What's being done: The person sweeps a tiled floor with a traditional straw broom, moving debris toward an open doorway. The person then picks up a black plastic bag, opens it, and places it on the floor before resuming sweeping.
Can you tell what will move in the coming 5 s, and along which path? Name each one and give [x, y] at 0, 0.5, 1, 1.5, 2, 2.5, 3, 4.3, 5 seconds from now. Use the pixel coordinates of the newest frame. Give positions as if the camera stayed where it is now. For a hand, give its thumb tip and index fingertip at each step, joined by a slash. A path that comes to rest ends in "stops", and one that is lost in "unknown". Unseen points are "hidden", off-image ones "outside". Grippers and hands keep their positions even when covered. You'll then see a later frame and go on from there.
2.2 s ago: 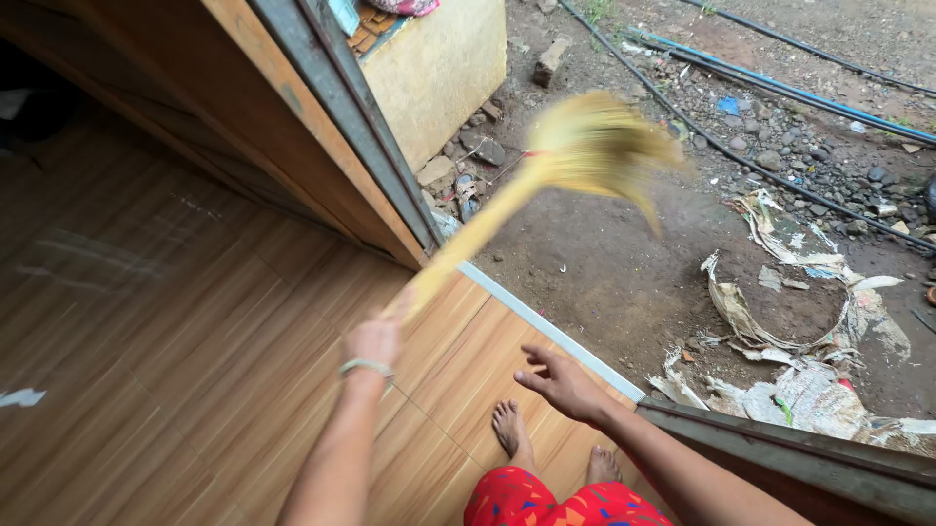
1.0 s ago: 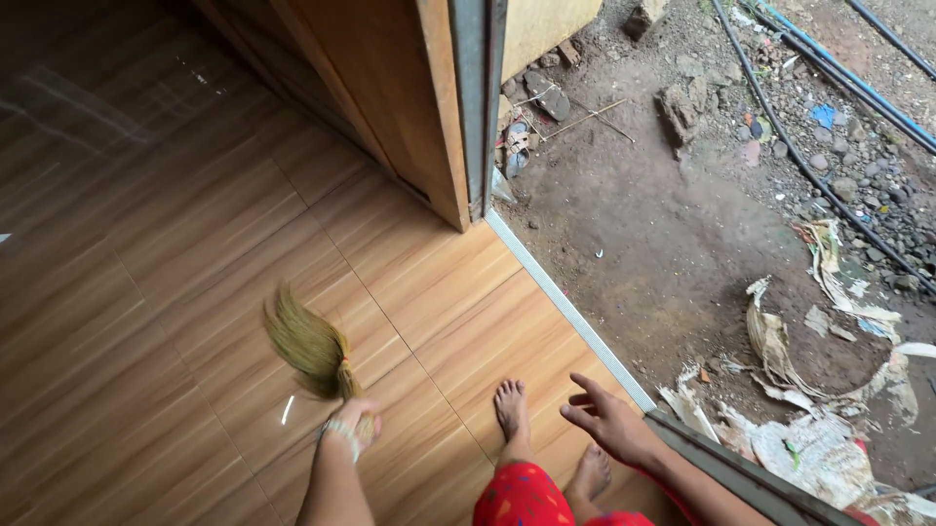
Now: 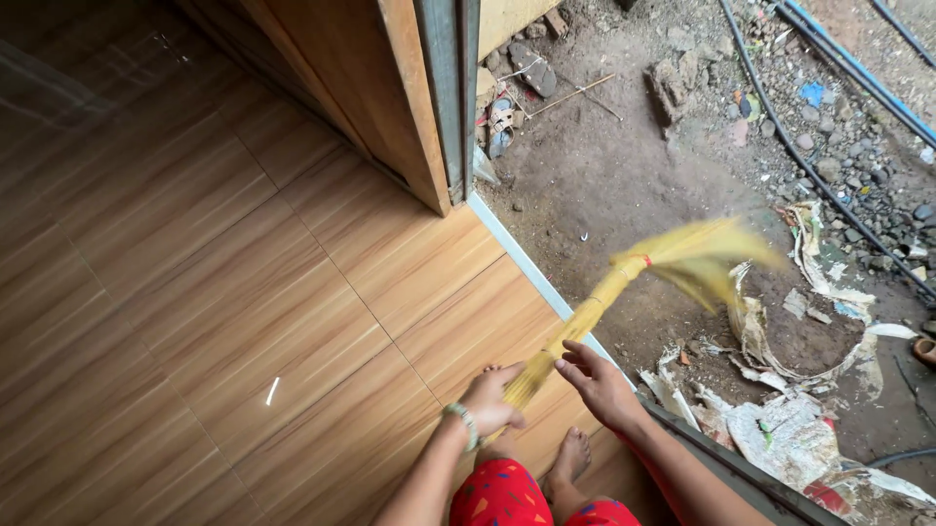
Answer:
yellow straw broom: [617, 281] [518, 322] [443, 348] [602, 381] [510, 396] [518, 347] [611, 355] [545, 367] [526, 333]
left hand: [520, 423]/[524, 361] [532, 441]/[524, 412] [472, 468]/[460, 440] [533, 460]/[518, 438] [538, 467]/[516, 431] [499, 520]/[484, 458] [584, 479]/[576, 437] [520, 435]/[518, 418] [495, 418]/[494, 394]
right hand: [560, 364]/[567, 344] [508, 368]/[517, 336] [500, 432]/[505, 390] [518, 463]/[521, 424] [531, 467]/[532, 434] [526, 461]/[522, 392] [549, 418]/[550, 368] [552, 390]/[564, 377] [547, 372]/[558, 356]

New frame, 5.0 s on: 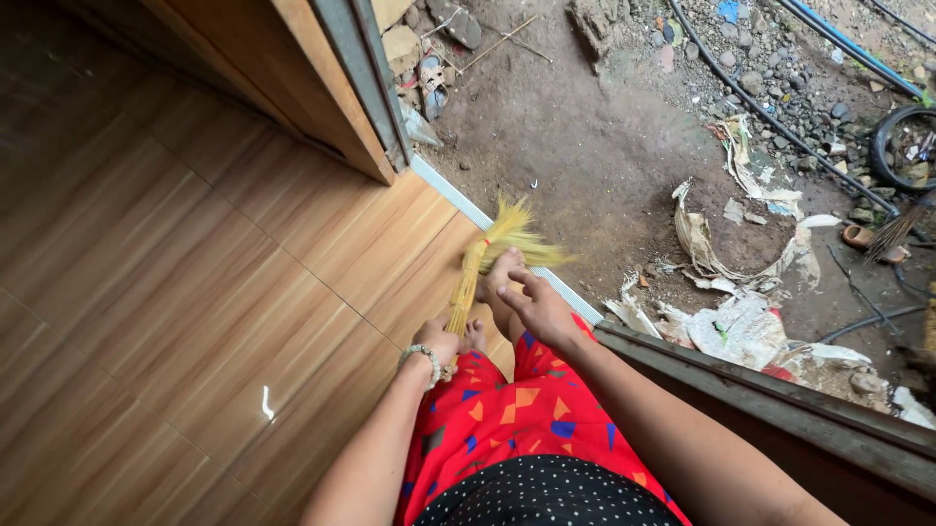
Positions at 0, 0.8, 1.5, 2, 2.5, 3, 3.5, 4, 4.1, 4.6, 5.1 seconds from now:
yellow straw broom: [477, 256] [571, 245] [564, 236] [437, 313] [491, 326] [558, 236] [316, 371] [542, 230] [518, 244] [158, 369] [455, 217]
left hand: [461, 347]/[457, 325] [549, 329]/[534, 301] [573, 343]/[544, 305] [477, 495]/[447, 464] [542, 386]/[524, 372] [547, 420]/[512, 367] [366, 402]/[364, 410] [495, 350]/[491, 310] [451, 390]/[450, 339] [207, 480]/[181, 461] [408, 291]/[413, 276]
right hand: [502, 290]/[512, 272] [565, 301]/[565, 291] [600, 293]/[596, 284] [586, 271]/[582, 262] [578, 273]/[575, 265] [570, 260]/[566, 248] [538, 287]/[537, 272] [467, 276]/[479, 252] [445, 283]/[458, 258] [350, 318]/[366, 287] [318, 260]/[334, 234]

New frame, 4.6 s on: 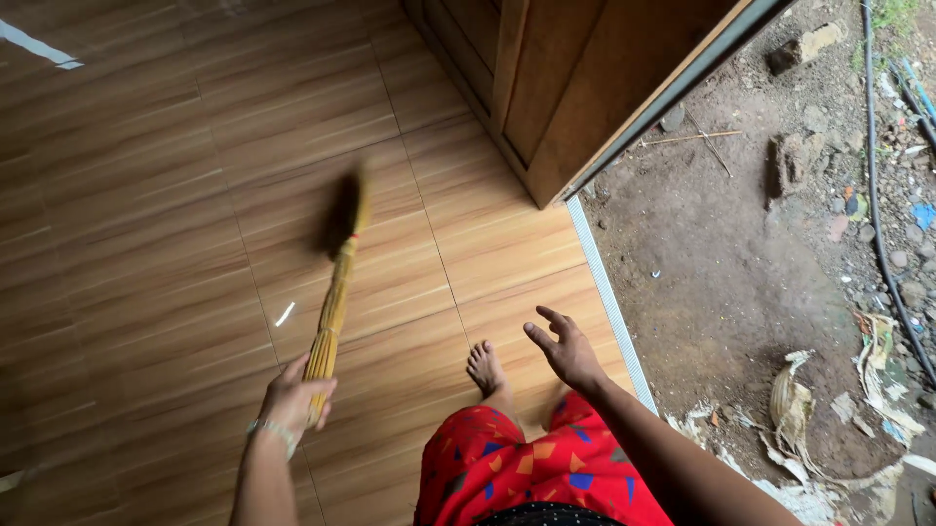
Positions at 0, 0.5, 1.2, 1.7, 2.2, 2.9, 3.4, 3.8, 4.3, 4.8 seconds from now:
yellow straw broom: [344, 270] [647, 295] [596, 220] [345, 146] [227, 73] [351, 153] outside [305, 18] [338, 106] outside
left hand: [332, 385]/[310, 354] [571, 331]/[570, 319] [541, 284]/[544, 267] [217, 203]/[247, 175] [233, 131]/[230, 133] [267, 180]/[301, 165] [132, 33]/[124, 13] [257, 82]/[265, 75] [223, 89]/[259, 91] [75, 13]/outside
right hand: [525, 326]/[538, 307] [529, 264]/[542, 250] [520, 206]/[533, 206] [385, 161]/[406, 160] [368, 140]/[390, 141] [366, 131]/[386, 133] [322, 91]/[342, 94] [317, 44]/[336, 56] [284, 25]/[317, 41] [237, 89]/[270, 106]

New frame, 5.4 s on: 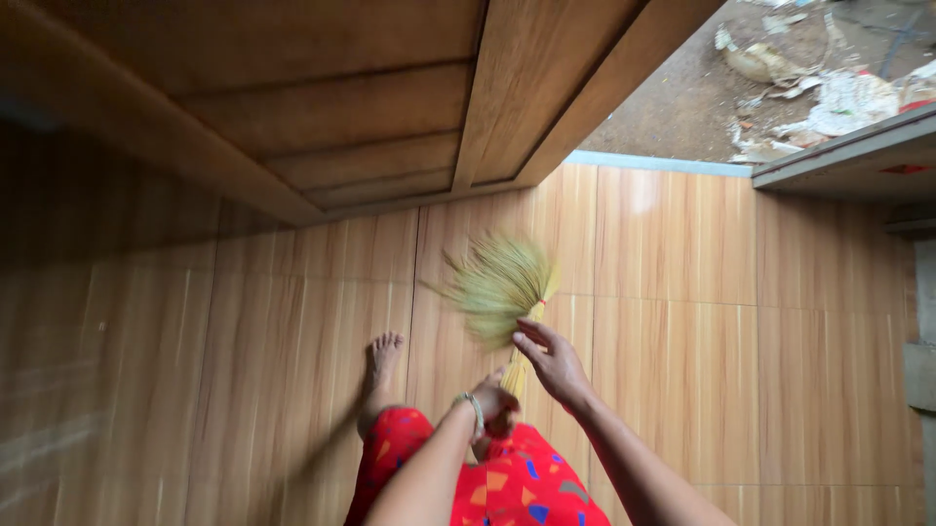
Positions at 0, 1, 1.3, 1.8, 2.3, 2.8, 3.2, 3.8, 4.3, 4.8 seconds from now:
yellow straw broom: [529, 311] [537, 405] [518, 318] [665, 159] [688, 400] [708, 290] [719, 110] [812, 348] [746, 343] [759, 205]
left hand: [515, 402]/[512, 372] [439, 434]/[452, 411] [454, 323]/[456, 326] [599, 247]/[591, 215] [604, 401]/[597, 409] [665, 301]/[660, 305] [696, 164]/[686, 164] [735, 339]/[722, 342] [704, 350]/[697, 351] [724, 222]/[716, 223]
right hand: [519, 335]/[522, 318] [487, 331]/[493, 320] [539, 339]/[542, 330] [618, 322]/[610, 315] [716, 326]/[705, 317] [767, 334]/[753, 327] [786, 305]/[771, 301] [838, 295]/[819, 288] [836, 327]/[816, 318] [846, 311]/[827, 305]

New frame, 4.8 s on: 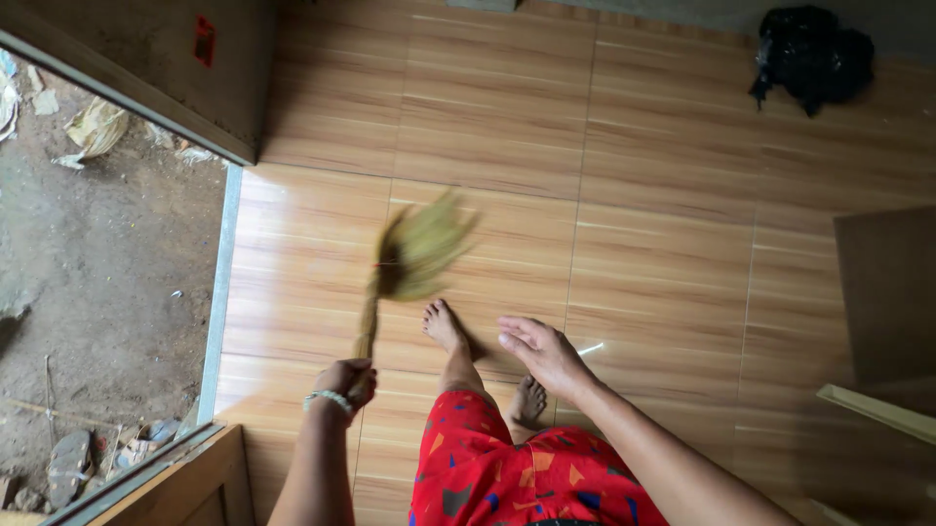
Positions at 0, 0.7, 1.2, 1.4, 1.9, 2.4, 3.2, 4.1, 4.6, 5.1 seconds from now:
yellow straw broom: [377, 285] [484, 266] [368, 253] [266, 274] [541, 211] [527, 105] [306, 161] [212, 220] [268, 97] [283, 190]
left hand: [367, 359]/[367, 364] [457, 433]/[457, 396] [364, 331]/[364, 334] [331, 337]/[322, 338] [543, 359]/[518, 330] [524, 157]/[530, 158] [384, 164]/[381, 178] [335, 243]/[313, 272] [330, 128]/[328, 138] [314, 146]/[328, 152]
right hand: [504, 340]/[502, 323] [417, 321]/[426, 293] [450, 315]/[452, 289] [441, 306]/[441, 280] [479, 238]/[469, 210] [572, 140]/[556, 132] [447, 72]/[437, 76] [317, 80]/[320, 89] [258, 46]/[268, 65] [194, 26]/[207, 44]

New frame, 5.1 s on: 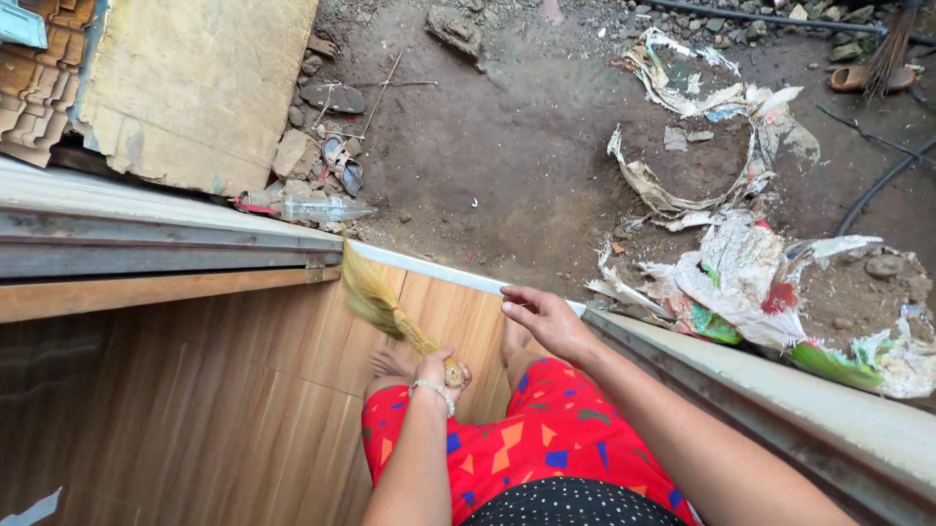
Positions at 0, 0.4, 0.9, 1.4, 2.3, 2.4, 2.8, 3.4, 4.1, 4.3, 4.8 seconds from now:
yellow straw broom: [402, 321] [426, 285] [497, 287] [511, 228] [438, 248] [386, 266] [496, 291] [436, 288] [562, 286] [597, 336] [467, 241]
left hand: [453, 347]/[451, 354] [475, 319]/[476, 325] [521, 331]/[520, 337] [439, 398]/[426, 350] [403, 397]/[391, 357] [384, 395]/[365, 358] [502, 357]/[496, 344] [428, 358]/[423, 359] [520, 426]/[518, 385] [512, 472]/[519, 438] [461, 421]/[435, 359]
right hand: [508, 308]/[503, 292] [505, 263]/[503, 251] [512, 251]/[512, 242] [510, 271]/[512, 258] [478, 315]/[483, 300] [480, 319]/[485, 304] [508, 344]/[514, 331] [521, 352]/[530, 329] [538, 361]/[542, 338] [540, 361]/[543, 341] [548, 370]/[547, 349]

